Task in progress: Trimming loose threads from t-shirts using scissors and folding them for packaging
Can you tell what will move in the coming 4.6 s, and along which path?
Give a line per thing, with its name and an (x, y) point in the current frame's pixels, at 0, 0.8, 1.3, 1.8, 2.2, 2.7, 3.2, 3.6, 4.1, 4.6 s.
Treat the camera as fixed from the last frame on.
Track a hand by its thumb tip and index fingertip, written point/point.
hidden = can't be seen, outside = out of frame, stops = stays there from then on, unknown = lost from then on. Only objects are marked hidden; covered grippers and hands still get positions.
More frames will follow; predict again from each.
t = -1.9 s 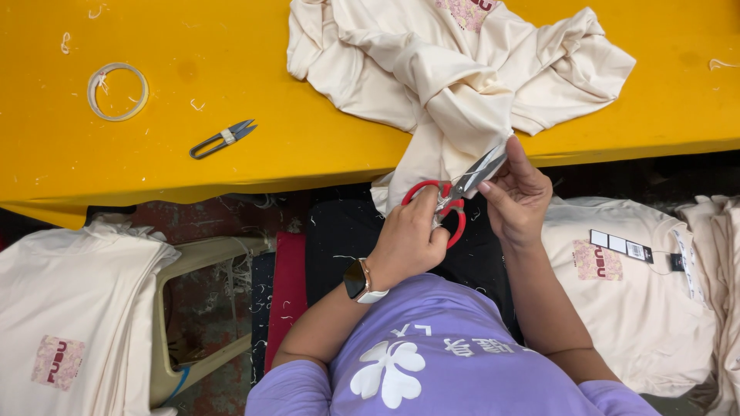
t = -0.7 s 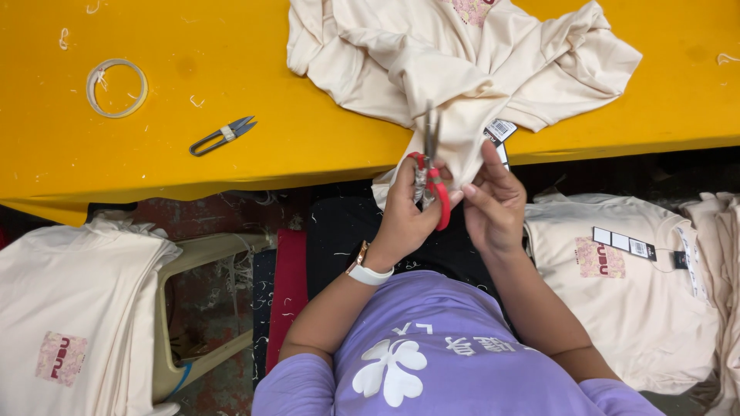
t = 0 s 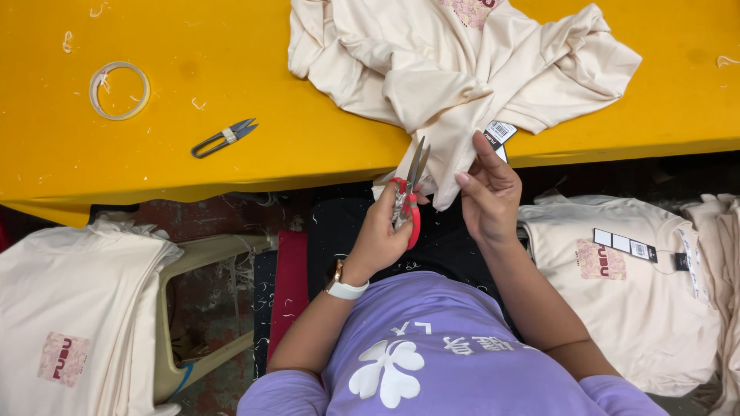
red-handled scissors: (408, 192) (419, 207) (432, 200) (432, 202) (439, 194) (437, 196) (437, 197) (433, 192) (418, 194) (432, 203)
left hand: (418, 216)/(417, 193) (412, 235)/(408, 215) (417, 231)/(416, 213) (417, 233)/(419, 215) (423, 229)/(424, 211) (424, 229)/(422, 209) (425, 230)/(425, 213) (427, 226)/(430, 210) (419, 222)/(427, 194) (419, 237)/(417, 220)

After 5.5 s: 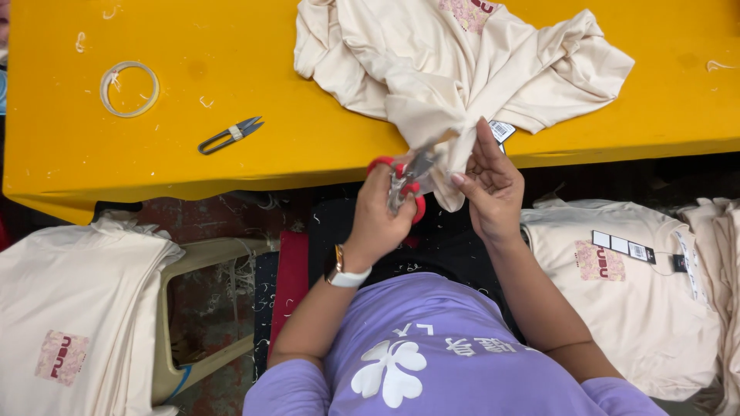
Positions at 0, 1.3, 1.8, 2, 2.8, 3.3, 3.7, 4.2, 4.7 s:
red-handled scissors: (408, 174) (262, 139) (323, 191) (321, 192) (351, 227) (340, 238) (330, 236) (397, 157) (375, 181)
cream FUBU t-shirt: (457, 75) (453, 42) (440, 64) (437, 68) (437, 83) (437, 84) (439, 83) (441, 75) (439, 84)
left hand: (417, 198)/(420, 166) (297, 141)/(293, 127) (344, 192)/(349, 172) (341, 191)/(345, 170) (376, 234)/(383, 231) (362, 251)/(365, 248) (351, 241)/(349, 236) (423, 172)/(397, 156) (408, 195)/(395, 187)
right hand: (451, 177)/(483, 123) (684, 28)/outside (416, 141)/(410, 134) (425, 143)/(424, 104) (444, 137)/(460, 89) (435, 132)/(442, 85) (439, 133)/(445, 88) (450, 156)/(452, 125) (490, 114)/(485, 76)

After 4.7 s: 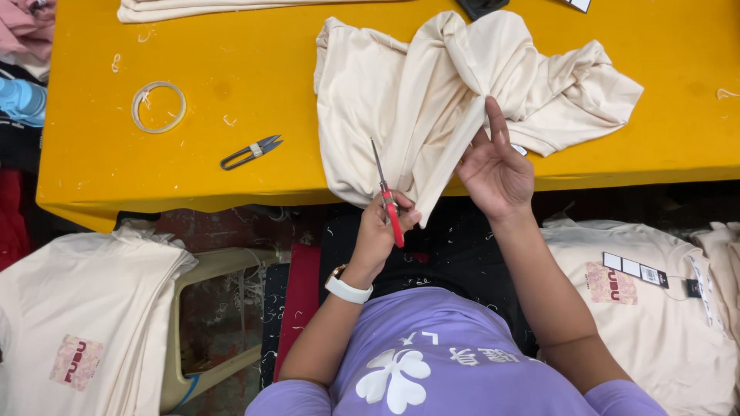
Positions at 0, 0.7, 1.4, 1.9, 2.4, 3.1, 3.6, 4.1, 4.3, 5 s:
red-handled scissors: (386, 196) (363, 221) (364, 220) (381, 232) (407, 229) (435, 235) (441, 237) (445, 232) stops
left hand: (418, 211)/(405, 203) (389, 247)/(380, 236) (389, 234)/(380, 229) (405, 249)/(396, 237) (404, 250)/(397, 240) (425, 258)/(424, 242) (426, 262)/(430, 244) (433, 259)/(435, 237) stops
right hand: (500, 136)/(495, 99) (591, 115)/(604, 49) (528, 115)/(539, 73) (438, 204)/(458, 171) (462, 210)/(477, 181) (468, 215)/(496, 177) (474, 215)/(499, 183) (472, 218)/(498, 183) (480, 214)/(500, 185) (485, 213)/(502, 188)

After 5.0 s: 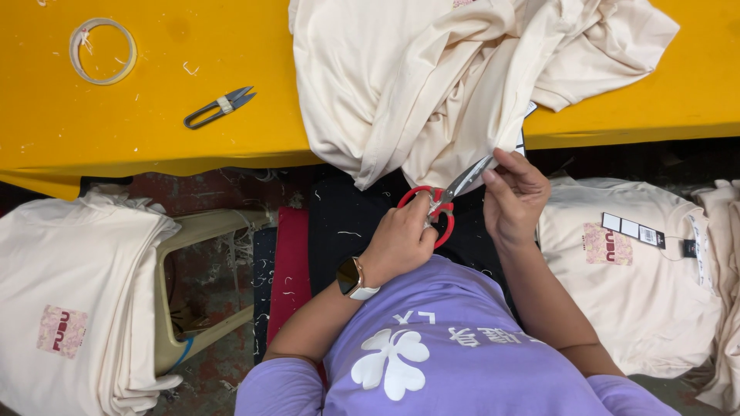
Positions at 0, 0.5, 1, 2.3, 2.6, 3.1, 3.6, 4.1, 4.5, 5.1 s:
red-handled scissors: (445, 198) (447, 195) (449, 194) (455, 194) (452, 195) (457, 192) (458, 189) (461, 187) (448, 181) (447, 187)
left hand: (426, 229)/(430, 208) (430, 228)/(433, 205) (433, 227)/(436, 205) (436, 226)/(438, 204) (434, 228)/(435, 208) (436, 226)/(438, 210) (440, 223)/(441, 204) (444, 223)/(443, 203) (443, 214)/(447, 202) (434, 217)/(434, 200)
right hand: (485, 176)/(505, 149) (479, 180)/(507, 144) (478, 181)/(511, 142) (481, 180)/(514, 140) (488, 176)/(516, 141) (498, 172)/(519, 141) (488, 177)/(520, 136) (487, 177)/(523, 136) (489, 173)/(527, 127) (504, 165)/(535, 124)

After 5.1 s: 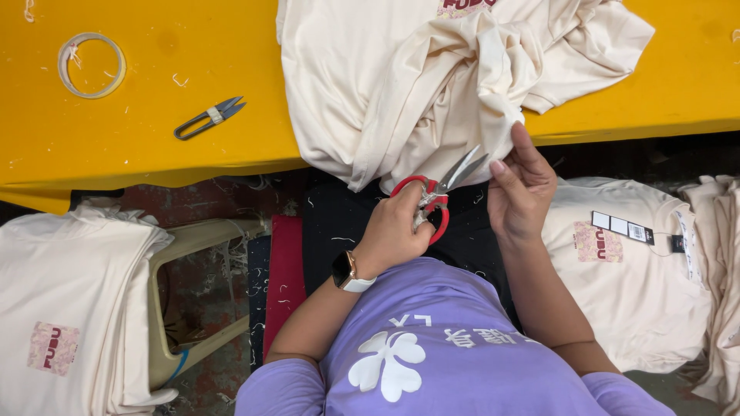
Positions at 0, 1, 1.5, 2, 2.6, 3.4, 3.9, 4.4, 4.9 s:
red-handled scissors: (437, 191) (434, 166) (434, 170) (444, 193) (450, 190) (438, 181) (432, 171) (441, 185) (427, 175)
left hand: (426, 220)/(425, 204) (456, 191)/(433, 165) (446, 193)/(434, 170) (429, 224)/(430, 200) (432, 223)/(435, 204) (427, 216)/(432, 198) (444, 193)/(431, 173) (426, 212)/(428, 192) (423, 207)/(422, 190)
right hand: (493, 167)/(521, 126) (499, 144)/(533, 94) (484, 158)/(502, 123) (486, 172)/(515, 132) (481, 174)/(517, 134) (485, 170)/(519, 123) (497, 150)/(517, 119) (492, 157)/(516, 124) (491, 145)/(515, 111)

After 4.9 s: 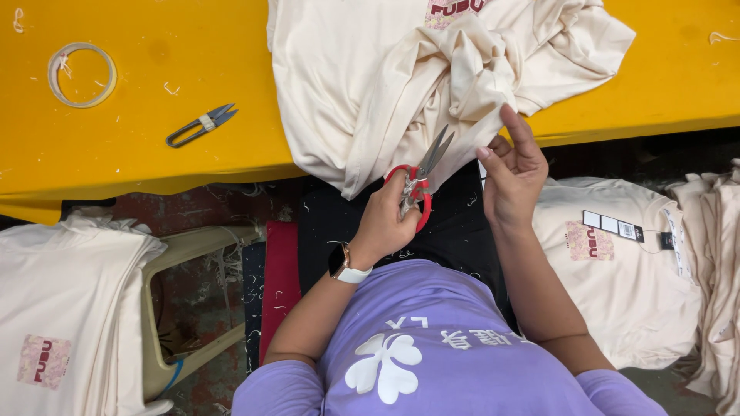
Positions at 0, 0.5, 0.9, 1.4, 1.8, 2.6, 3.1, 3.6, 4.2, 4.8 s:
red-handled scissors: (420, 178) (422, 180) (430, 190) (437, 196) (442, 195) (445, 192) (434, 187) (441, 192) (429, 187) (421, 172)
left hand: (416, 210)/(415, 192) (416, 210)/(416, 193) (419, 220)/(418, 200) (421, 224)/(425, 200) (426, 226)/(428, 203) (428, 225)/(430, 202) (424, 221)/(428, 205) (424, 226)/(426, 203) (417, 223)/(423, 210) (430, 194)/(425, 177)
right hand: (481, 147)/(504, 113) (496, 143)/(508, 151) (488, 165)/(494, 147) (481, 173)/(503, 139) (478, 175)/(504, 140) (474, 173)/(505, 135) (478, 169)/(505, 128) (477, 170)/(507, 133) (474, 169)/(519, 117) (475, 162)/(496, 129)

